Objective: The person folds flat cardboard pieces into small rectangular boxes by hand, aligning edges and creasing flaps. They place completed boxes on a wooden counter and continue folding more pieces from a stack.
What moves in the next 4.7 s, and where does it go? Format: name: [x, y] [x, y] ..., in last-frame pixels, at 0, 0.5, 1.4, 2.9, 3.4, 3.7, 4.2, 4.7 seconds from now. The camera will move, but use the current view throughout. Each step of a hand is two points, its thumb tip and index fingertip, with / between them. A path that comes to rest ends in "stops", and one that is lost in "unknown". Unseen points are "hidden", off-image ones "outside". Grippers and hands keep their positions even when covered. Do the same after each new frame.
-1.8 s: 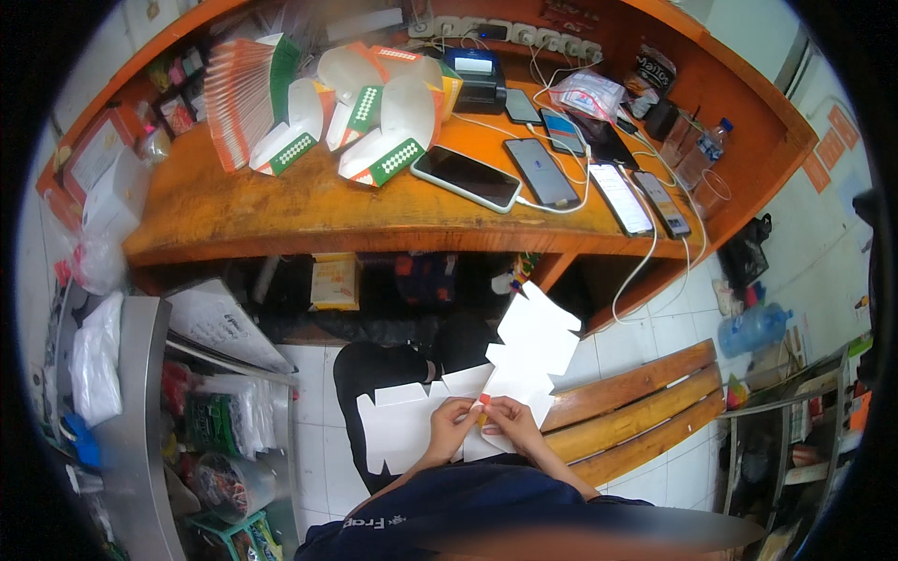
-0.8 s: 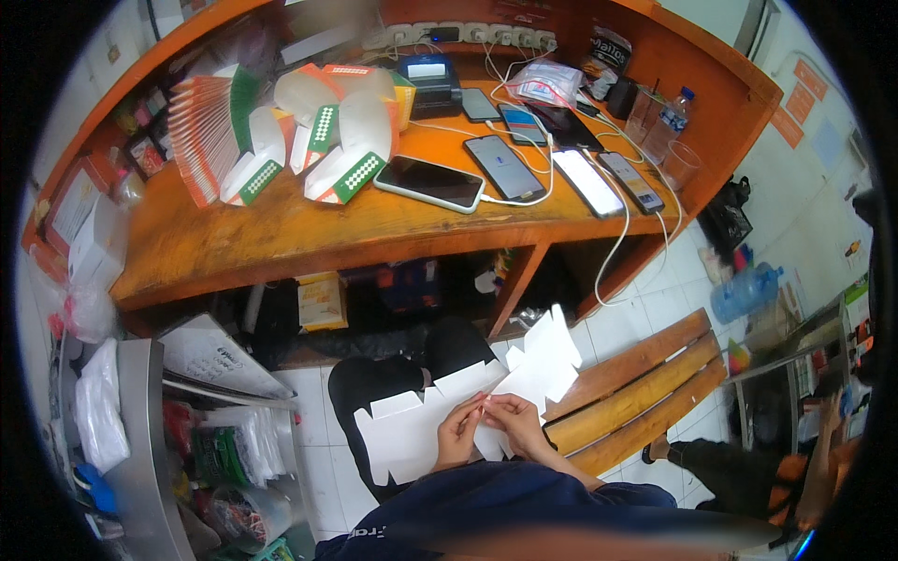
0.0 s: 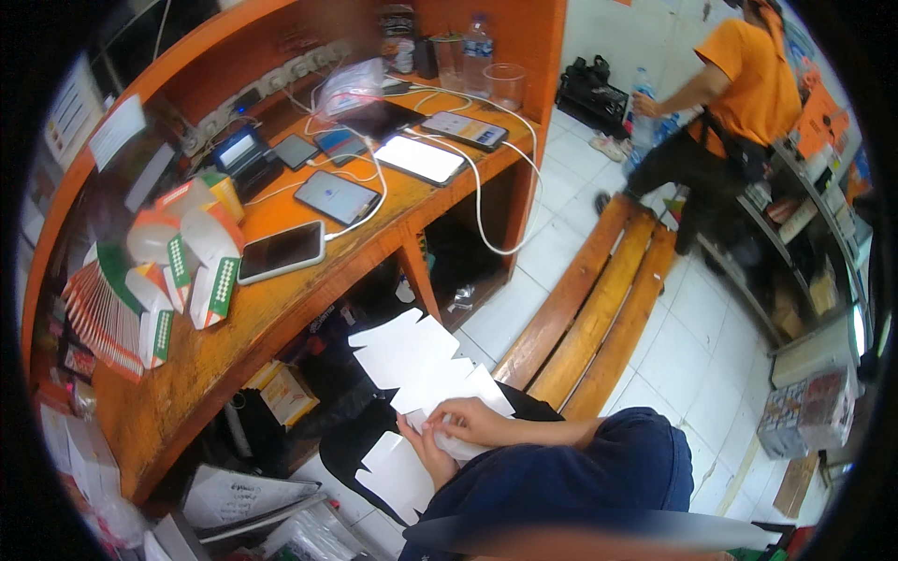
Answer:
white, orange and green cardboard box: [429, 379] [473, 405] [470, 379] [405, 395] [431, 395] [435, 393] [436, 400] [403, 426]
left hand: [427, 423]/[402, 410] [410, 420]/[414, 422] [422, 416]/[420, 403] [410, 423]/[400, 404] [393, 434]/[389, 427] [394, 433]/[391, 418] [406, 439]/[398, 405] [369, 436]/[371, 438]
right hand: [437, 431]/[432, 420] [439, 418]/[437, 404] [434, 414]/[431, 395] [422, 418]/[415, 392] [417, 434]/[414, 429] [415, 431]/[404, 413] [415, 440]/[402, 421] [423, 404]/[421, 393]

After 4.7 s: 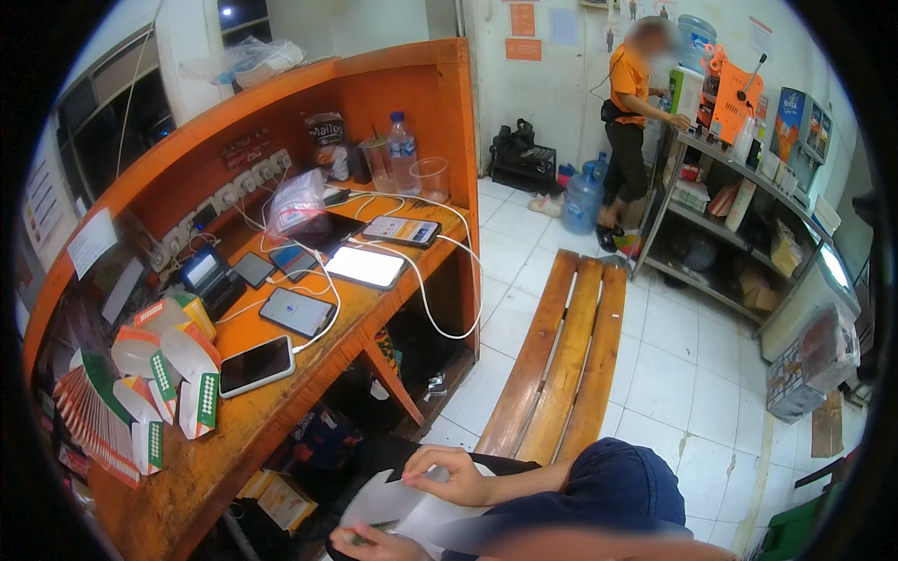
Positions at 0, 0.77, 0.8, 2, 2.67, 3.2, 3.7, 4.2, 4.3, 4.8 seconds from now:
white, orange and green cardboard box: [396, 508] [379, 514] [380, 517] [387, 481] [402, 479] [405, 495] [407, 501] [414, 508] [418, 510] [400, 495]
left hand: [368, 522]/[370, 524] [391, 511]/[390, 507] [394, 511]/[391, 507] [352, 516]/[362, 508] outside/[246, 503] unknown
right hand: [408, 484]/[404, 475] [401, 503]/[400, 495] [401, 502]/[400, 495] [421, 449]/[419, 442] [427, 445]/[426, 440] [425, 462]/[422, 456] [426, 469]/[421, 465] [415, 469]/[408, 469] [415, 466]/[404, 464] [424, 461]/[407, 450]

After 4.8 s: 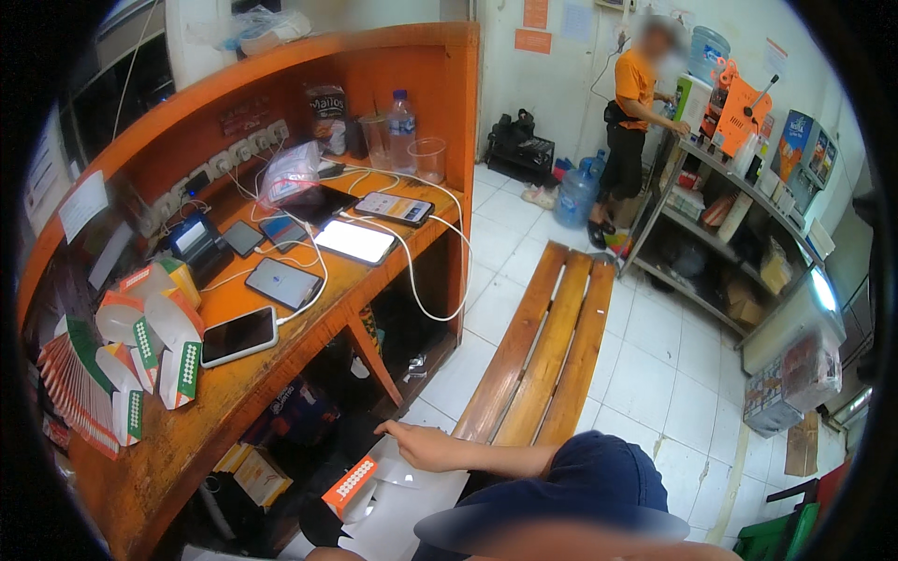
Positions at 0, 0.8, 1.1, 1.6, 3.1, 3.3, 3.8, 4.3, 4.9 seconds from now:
white, orange and green cardboard box: [376, 475] [358, 470] [353, 485] [372, 511] [407, 485] [404, 492] [398, 500] [392, 493] [415, 491]
left hand: outside/[296, 556] [373, 472]/[365, 466] [354, 473]/[351, 465] [358, 497]/[345, 492] [436, 481]/[435, 476] [438, 483]/[433, 476] [434, 493]/[429, 486] [447, 494]/[434, 479] [396, 503]/[370, 486]
right hand: [401, 442]/[385, 430] [386, 440]/[390, 435] [381, 475]/[380, 467] [380, 466]/[376, 459] [429, 470]/[436, 461] [430, 475]/[431, 465] [435, 484]/[427, 477] [436, 482]/[425, 467] [398, 461]/[382, 456]

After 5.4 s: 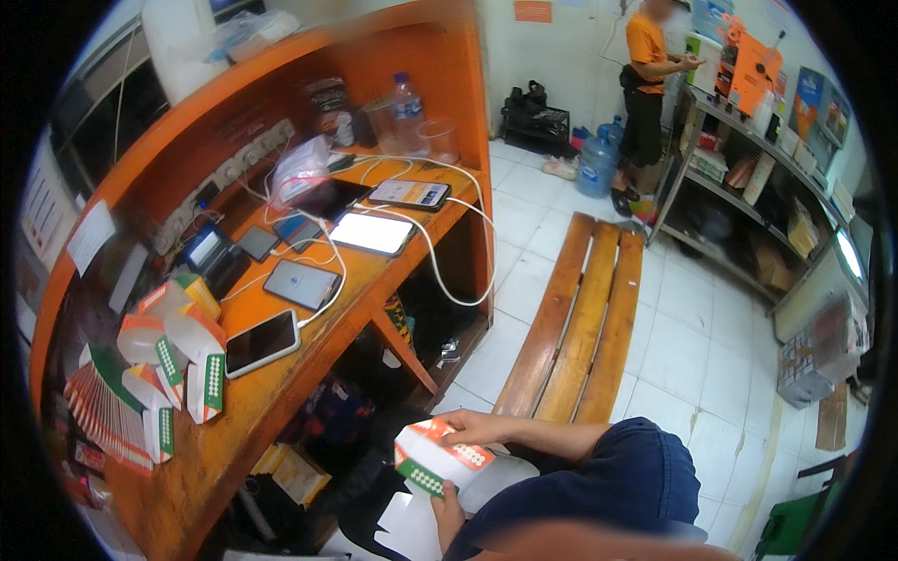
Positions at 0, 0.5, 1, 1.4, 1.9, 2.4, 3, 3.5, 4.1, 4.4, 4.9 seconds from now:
white, orange and green cardboard box: [449, 463] [455, 464] [459, 452] [404, 388] [155, 276] [169, 262] stops
white, orange and green cardboard box: [413, 523] [413, 523] [413, 523] [413, 523] [413, 523] [441, 497] [353, 461] [376, 418] [419, 443] [436, 436] [442, 426]
left hand: [443, 481]/[445, 473] [428, 484]/[439, 470] [433, 478]/[399, 472] [439, 488]/[407, 481] [425, 504]/[401, 497] [408, 508]/[403, 510] [303, 514]/[291, 511] [404, 497]/[411, 486] [431, 499]/[435, 499] [431, 498]/[439, 504] [420, 497]/[431, 497]
right hand: [434, 441]/[426, 441] [424, 440]/[430, 444] [443, 432]/[449, 434] [410, 347]/[415, 355] [190, 265]/[187, 277] [451, 474]/[413, 459] [400, 426]/[395, 415] [438, 474]/[399, 450] [443, 485]/[446, 479] [436, 493]/[438, 495] [433, 484]/[433, 480]

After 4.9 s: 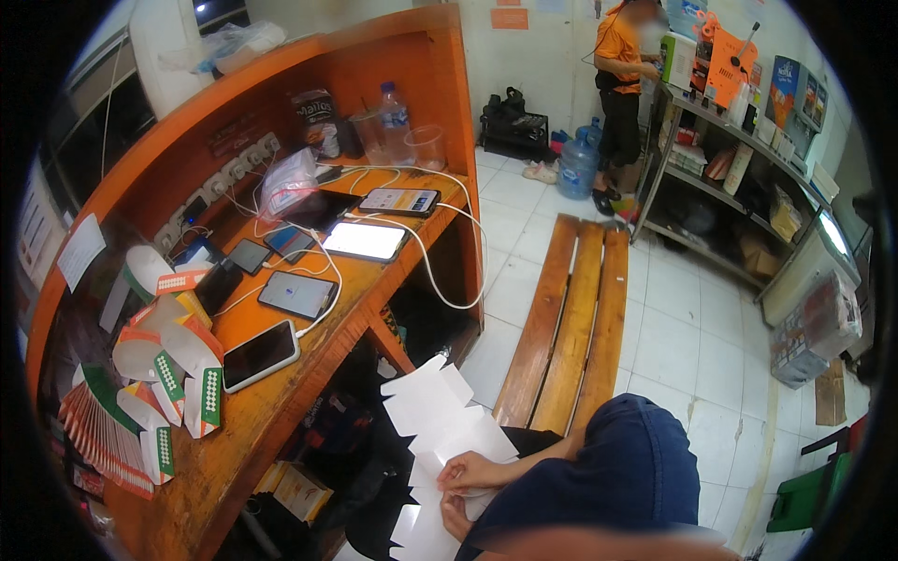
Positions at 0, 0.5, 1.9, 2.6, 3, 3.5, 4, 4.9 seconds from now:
white, orange and green cardboard box: [446, 429] [422, 448] [454, 466] [462, 435] [458, 451] [410, 478] [398, 471] [422, 455]
left hand: [428, 504]/[439, 503] [432, 496]/[435, 489] [425, 499]/[410, 495] [438, 483]/[422, 474] [430, 487]/[422, 483] [390, 513]/[381, 512] [416, 502]/[409, 500] [412, 504]/[396, 485]
right hand: [440, 489]/[439, 485] [440, 503]/[429, 487] [429, 488]/[423, 478] [425, 482]/[423, 468] [428, 485]/[424, 475] [436, 499]/[430, 488] [414, 476]/[407, 472] [421, 485]/[406, 475]

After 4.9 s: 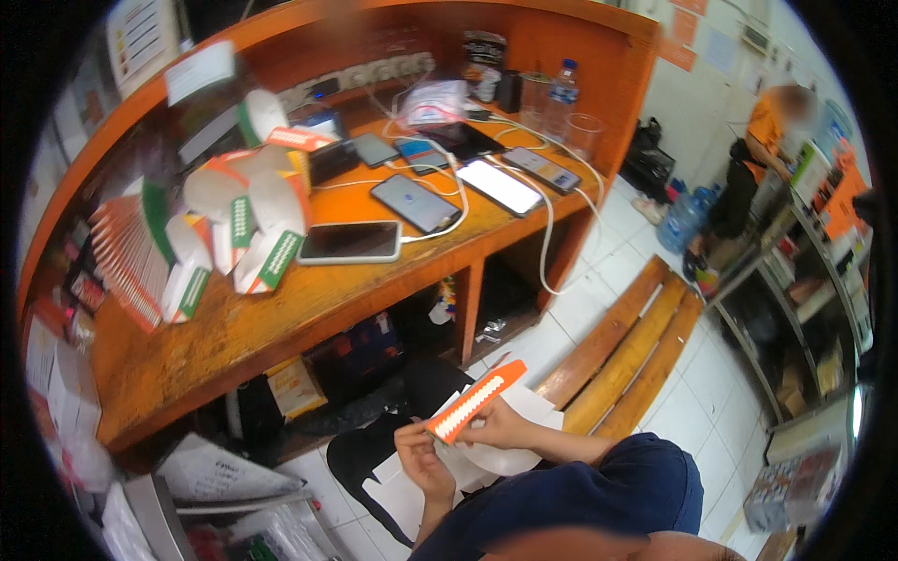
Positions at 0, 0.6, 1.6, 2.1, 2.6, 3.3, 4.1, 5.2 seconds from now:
white, orange and green cardboard box: [477, 407] [438, 440] [426, 433] [411, 417] [385, 442] [402, 449] [435, 432] [440, 440]
left hand: [435, 449]/[425, 425] [405, 443]/[395, 453] [446, 427]/[434, 423] [361, 434]/[362, 420] [405, 429]/[378, 427] [447, 441]/[414, 427] [448, 436]/[453, 436] [410, 455]/[377, 448]
right hand: [449, 435]/[439, 419] [453, 416]/[452, 401] [454, 425]/[446, 414] [455, 419]/[456, 402] [453, 417]/[447, 409] [443, 425]/[441, 415] [472, 423]/[466, 414] [482, 440]/[467, 425]

